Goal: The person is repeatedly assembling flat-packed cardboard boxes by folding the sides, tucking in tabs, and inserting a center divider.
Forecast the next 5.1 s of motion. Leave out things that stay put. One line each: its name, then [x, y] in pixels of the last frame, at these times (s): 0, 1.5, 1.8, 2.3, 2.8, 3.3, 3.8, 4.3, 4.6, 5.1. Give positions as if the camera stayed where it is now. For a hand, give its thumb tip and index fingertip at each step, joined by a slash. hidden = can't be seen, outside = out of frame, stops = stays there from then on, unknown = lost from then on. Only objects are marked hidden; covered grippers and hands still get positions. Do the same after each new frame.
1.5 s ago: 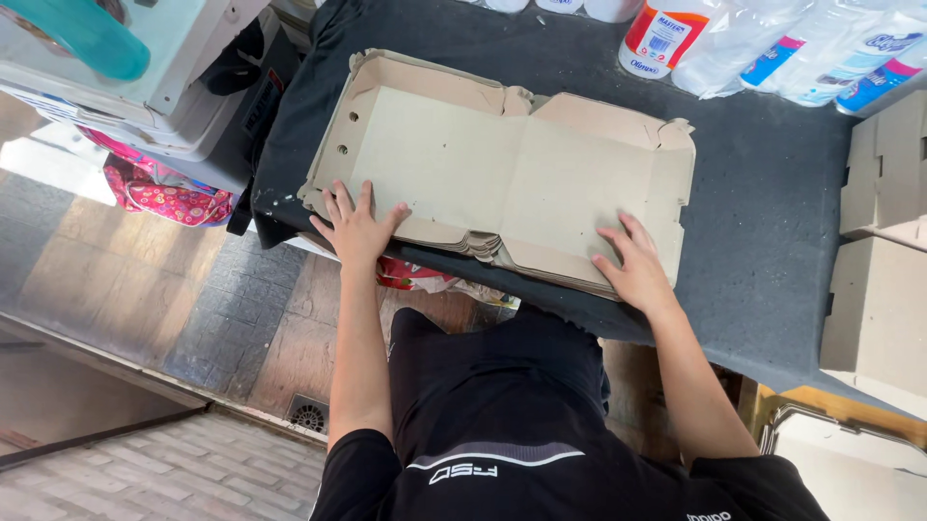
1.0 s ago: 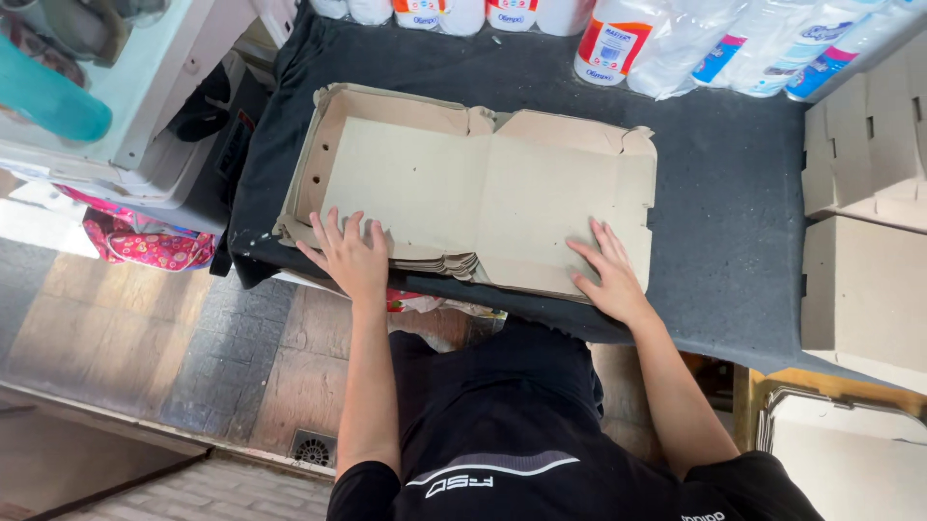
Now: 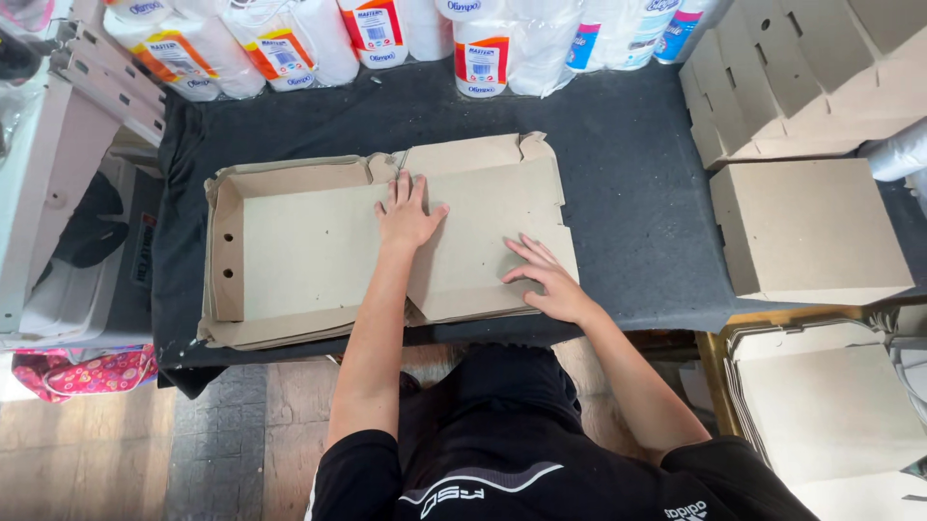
brown cardboard pizza box: [808, 229] [820, 228] [825, 232] [821, 241] [737, 251] [608, 221] [471, 225] [422, 243] [422, 245] [421, 253]
left hand: [446, 207]/[422, 178] [579, 313]/[585, 299] [575, 313]/[581, 301] [571, 309]/[578, 299] [575, 301]/[581, 288] [549, 312]/[540, 270] [439, 320]/[403, 272] [424, 317]/[354, 283] [435, 320]/[360, 276] [419, 318]/[358, 279]
right hand: [526, 297]/[501, 281] [752, 273]/[814, 273] [754, 275]/[818, 273] [815, 303]/[837, 302] [802, 334]/[819, 322] [695, 281]/[695, 255] [575, 253]/[566, 228] [482, 317]/[492, 249] [488, 311]/[503, 246] [499, 294]/[516, 256]

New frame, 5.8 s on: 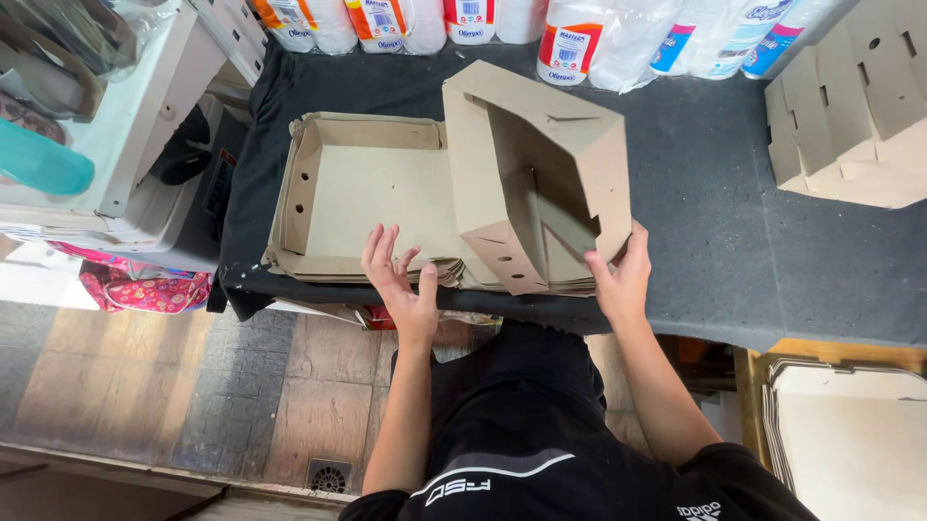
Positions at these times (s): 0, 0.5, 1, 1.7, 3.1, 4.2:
brown cardboard pizza box: [533, 177] [519, 174] [492, 192] [489, 203] [478, 204] [487, 204]
left hand: [430, 263]/[389, 233] [456, 285]/[433, 267] [587, 290]/[596, 263] [591, 268]/[598, 262] [581, 136]/[592, 132] [563, 159]/[576, 141]
right hand: [585, 248]/[621, 218] [639, 227]/[640, 219] [654, 228]/[641, 222] [619, 253]/[623, 233] [607, 287]/[604, 265] [662, 261]/[631, 244]

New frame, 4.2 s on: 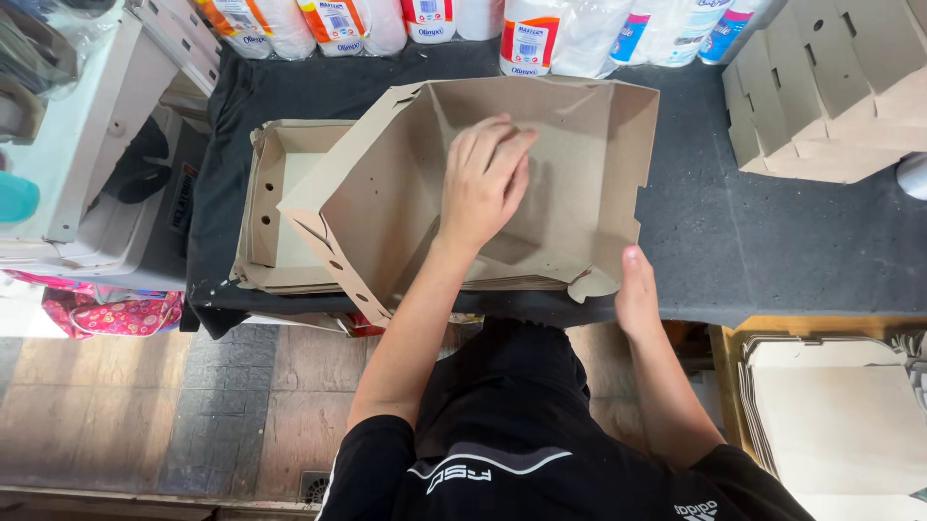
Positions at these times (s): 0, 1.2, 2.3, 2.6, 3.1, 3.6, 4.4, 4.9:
brown cardboard pizza box: [456, 203] [490, 181] [484, 193] [477, 190] stops
left hand: [523, 153]/[535, 134] [439, 255]/[443, 254] [433, 259]/[428, 255] [421, 266]/[422, 265] [422, 268]/[417, 267] [409, 270]/[402, 260] [355, 269]/[347, 270] [347, 287]/[347, 282]
right hand: [631, 248]/[601, 233] [674, 204]/[651, 202] [476, 177]/[468, 166] [393, 218]/[385, 211] [306, 236]/[324, 226] [328, 231]/[328, 219] [315, 162]/[331, 166] [317, 157]/[320, 152]

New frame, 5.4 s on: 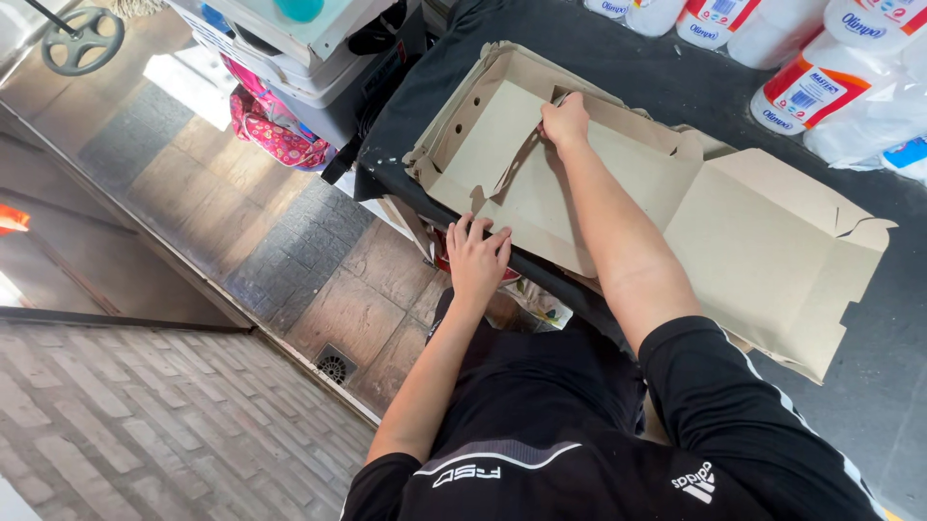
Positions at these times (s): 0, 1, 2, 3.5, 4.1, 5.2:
brown cardboard pizza box: [678, 217] [628, 198] [628, 195] [618, 200] [596, 201] [596, 201]
left hand: [507, 237]/[509, 232] [474, 213]/[455, 198] [546, 231]/[530, 216] [597, 286]/[609, 269] [725, 332]/[735, 322] [738, 343]/[735, 342]
right hand: [552, 109]/[559, 107] [498, 116]/[507, 88] [590, 231]/[584, 207] [687, 303]/[696, 277] [850, 328]/[871, 301] unknown

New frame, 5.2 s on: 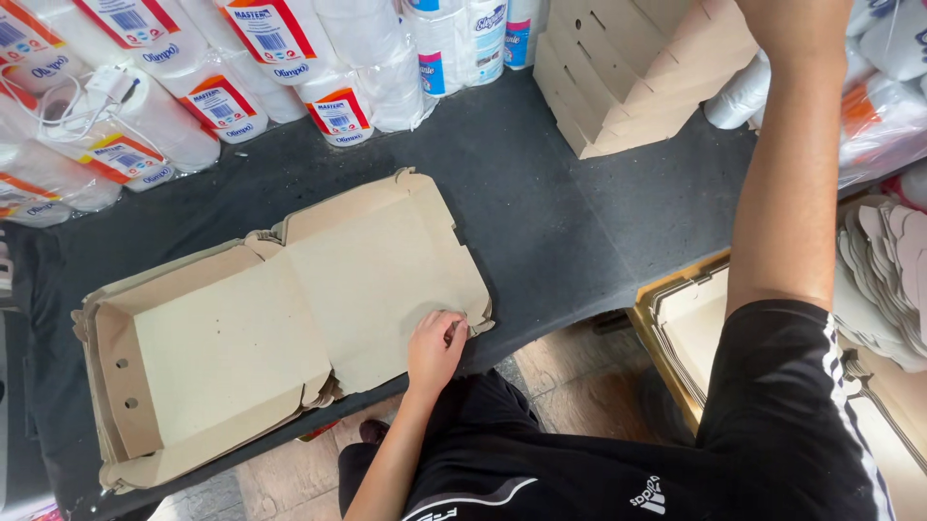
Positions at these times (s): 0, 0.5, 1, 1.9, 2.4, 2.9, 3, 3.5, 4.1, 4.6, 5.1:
brown cardboard pizza box: hidden hidden [654, 31] [310, 318] [311, 337] [333, 320] [336, 320] [359, 293] [380, 271] [339, 290] [302, 299]
left hand: [464, 323]/[463, 324] [464, 326]/[463, 325] [461, 332]/[465, 334] [387, 379]/[352, 352] [378, 382]/[320, 355] [381, 360]/[333, 327] [380, 354]/[337, 321] [395, 352]/[358, 323] [276, 388]/[265, 341] [230, 401]/[198, 386] [417, 363]/[415, 344]

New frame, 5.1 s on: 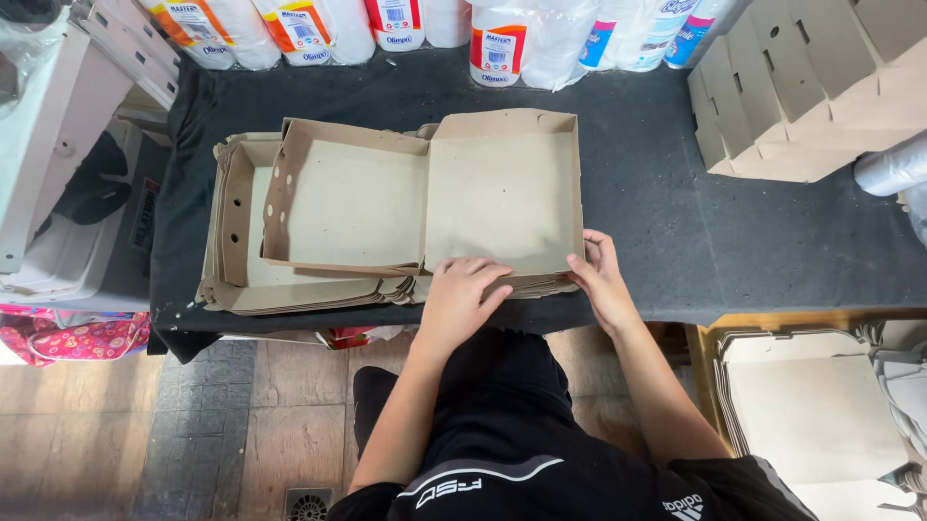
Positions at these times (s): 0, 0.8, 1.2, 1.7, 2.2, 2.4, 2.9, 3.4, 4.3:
brown cardboard pizza box: [427, 195] [410, 200] stops
left hand: [508, 290]/[511, 273] [529, 273]/[528, 270] [535, 245]/[527, 235] [511, 141]/[534, 109] [523, 153]/[528, 149] [514, 149]/[523, 137] [416, 132]/[408, 135] [362, 157]/[379, 150] [396, 213]/[393, 215]
right hand: [568, 256]/[580, 233] [540, 280]/[557, 245] [562, 269]/[556, 242] [568, 288]/[557, 245] [561, 287]/[555, 244] [568, 282]/[559, 244] [586, 265]/[582, 234] [581, 266]/[571, 238] [575, 253]/[584, 227]

